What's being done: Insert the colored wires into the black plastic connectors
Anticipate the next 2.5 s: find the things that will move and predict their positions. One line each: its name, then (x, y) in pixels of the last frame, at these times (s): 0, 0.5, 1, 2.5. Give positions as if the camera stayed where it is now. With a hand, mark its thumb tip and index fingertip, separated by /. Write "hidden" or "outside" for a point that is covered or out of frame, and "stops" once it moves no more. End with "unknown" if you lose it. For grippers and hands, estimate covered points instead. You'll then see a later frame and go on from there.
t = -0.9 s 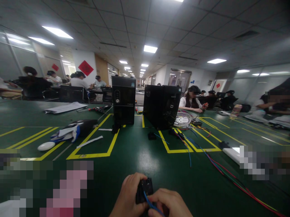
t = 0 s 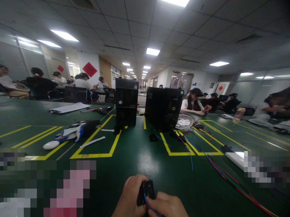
blue wire: (150, 207) (158, 195) (156, 205) (160, 203)
left hand: (144, 201)/(149, 185) (147, 203)/(150, 186) (147, 202)/(149, 185) (149, 207)/(153, 188)
right hand: (149, 209)/(145, 209) (159, 198)/(152, 193) (155, 206)/(148, 205) (160, 206)/(153, 210)

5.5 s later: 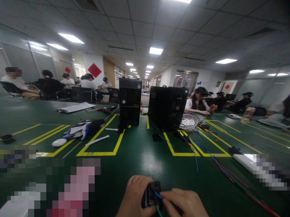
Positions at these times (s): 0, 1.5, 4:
blue wire: (164, 200) (199, 157) hidden
left hand: (153, 204)/(155, 189) (153, 207)/(154, 189) (153, 191)/(153, 184)
right hand: (166, 200)/(159, 201) (198, 165)/(197, 152) (157, 135)/(158, 133)

